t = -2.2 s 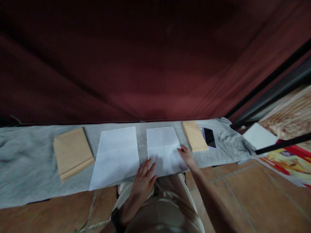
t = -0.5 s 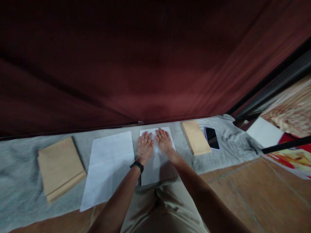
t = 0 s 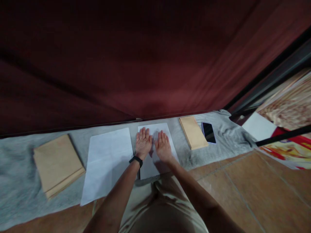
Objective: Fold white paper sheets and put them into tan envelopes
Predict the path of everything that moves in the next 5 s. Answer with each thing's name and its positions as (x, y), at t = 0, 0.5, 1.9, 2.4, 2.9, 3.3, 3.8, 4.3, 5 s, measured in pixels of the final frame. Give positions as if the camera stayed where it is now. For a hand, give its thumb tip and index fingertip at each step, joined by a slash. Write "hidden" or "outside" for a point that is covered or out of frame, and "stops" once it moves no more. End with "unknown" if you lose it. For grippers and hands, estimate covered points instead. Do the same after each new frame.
white paper sheet: (155, 149) (157, 149) (157, 147) (159, 155) (158, 153) (159, 150) (156, 144) stops
left hand: (151, 137)/(148, 130) (153, 140)/(150, 133) (150, 174)/(156, 165) (146, 183)/(151, 174) (145, 174)/(148, 171) (144, 164)/(145, 165) (141, 152)/(140, 157) (141, 150)/(139, 151) (141, 151)/(139, 150)
right hand: (157, 142)/(160, 134) (167, 159)/(170, 147) (172, 172)/(170, 160) (179, 173)/(175, 172) (177, 169)/(173, 166) (176, 157)/(173, 156) (173, 144)/(173, 150) (171, 143)/(172, 143) (158, 150)/(159, 141)

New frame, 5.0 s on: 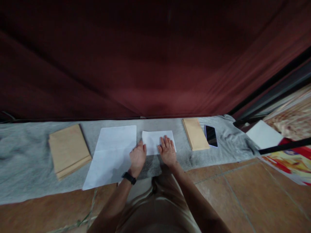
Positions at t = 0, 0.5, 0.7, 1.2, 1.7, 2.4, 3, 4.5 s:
left hand: (144, 146)/(142, 146) (159, 146)/(158, 138) (156, 147)/(156, 138) (155, 146)/(154, 137) (158, 144)/(155, 135) (154, 146)/(148, 138) (152, 149)/(148, 140) (149, 138)/(147, 138)
right hand: (159, 147)/(161, 139) (162, 147)/(161, 139) (160, 142)/(160, 136) (160, 140)/(162, 133) (166, 142)/(169, 134) (166, 141)/(170, 134) (159, 147)/(160, 139) (174, 151)/(175, 142)

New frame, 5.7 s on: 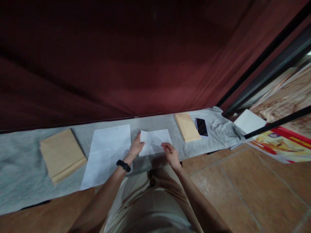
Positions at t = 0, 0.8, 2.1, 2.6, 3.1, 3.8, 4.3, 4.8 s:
white paper sheet: (155, 142) (154, 142) (154, 142) (154, 142) (154, 143) (155, 141) (149, 142) (154, 151)
left hand: (143, 143)/(142, 132) (158, 144)/(156, 135) (151, 144)/(147, 136) (152, 151)/(151, 142) (154, 153)/(151, 144) (154, 153)/(151, 144) (145, 157)/(137, 146) (143, 169)/(155, 157)
right hand: (164, 147)/(160, 145) (161, 146)/(159, 138) (164, 141)/(167, 133) (164, 141)/(166, 134) (163, 141)/(165, 134) (168, 137)/(168, 140) (161, 152)/(156, 151) (169, 164)/(160, 159)

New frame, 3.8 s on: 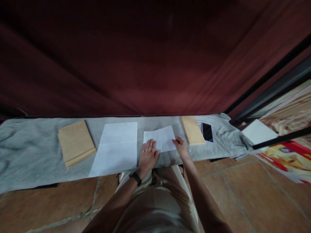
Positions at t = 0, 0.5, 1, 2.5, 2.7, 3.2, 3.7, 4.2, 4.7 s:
white paper sheet: (160, 140) (155, 140) (158, 150) (161, 140) stops
left hand: (158, 152)/(156, 142) (150, 154)/(144, 142) (147, 166)/(159, 156) (151, 143)/(151, 146) (152, 141)/(151, 144) (152, 138)/(149, 141) (152, 137)/(149, 139) stops
right hand: (173, 138)/(173, 141) (166, 151)/(161, 149) (172, 164)/(164, 158) (171, 143)/(171, 145) (171, 142)/(171, 144) (170, 139)/(172, 141) (170, 138)/(172, 140) (170, 137)/(171, 136) (162, 140)/(165, 133)

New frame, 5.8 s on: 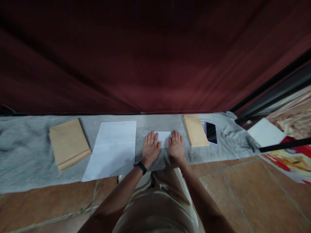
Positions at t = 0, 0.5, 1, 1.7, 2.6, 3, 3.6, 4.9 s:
left hand: (159, 143)/(157, 134) (158, 143)/(157, 134) (157, 143)/(154, 134) (167, 149)/(166, 139) (165, 156)/(164, 144) (165, 156)/(163, 143) (153, 149)/(154, 141) (149, 145)/(148, 132)
right hand: (169, 139)/(171, 132) (161, 142)/(161, 134) (167, 142)/(169, 134) (168, 142)/(169, 134) (162, 142)/(162, 134) (166, 142)/(167, 134) (168, 142)/(170, 134) (177, 146)/(177, 139)

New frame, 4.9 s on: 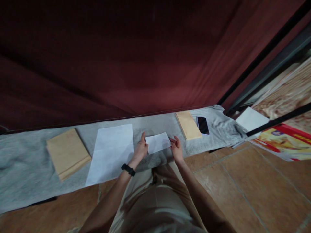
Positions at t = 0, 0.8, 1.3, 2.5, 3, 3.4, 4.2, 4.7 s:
left hand: (147, 144)/(144, 133) (162, 147)/(158, 138) (156, 148)/(152, 139) (158, 149)/(153, 139) (153, 150)/(153, 141) (151, 151)/(149, 142) (163, 161)/(160, 149) (161, 166)/(158, 150)
right hand: (173, 142)/(172, 136) (159, 148)/(157, 139) (165, 143)/(166, 136) (166, 143)/(167, 135) (154, 145)/(152, 138) (160, 144)/(160, 136) (156, 146)/(154, 139) (162, 147)/(161, 138)

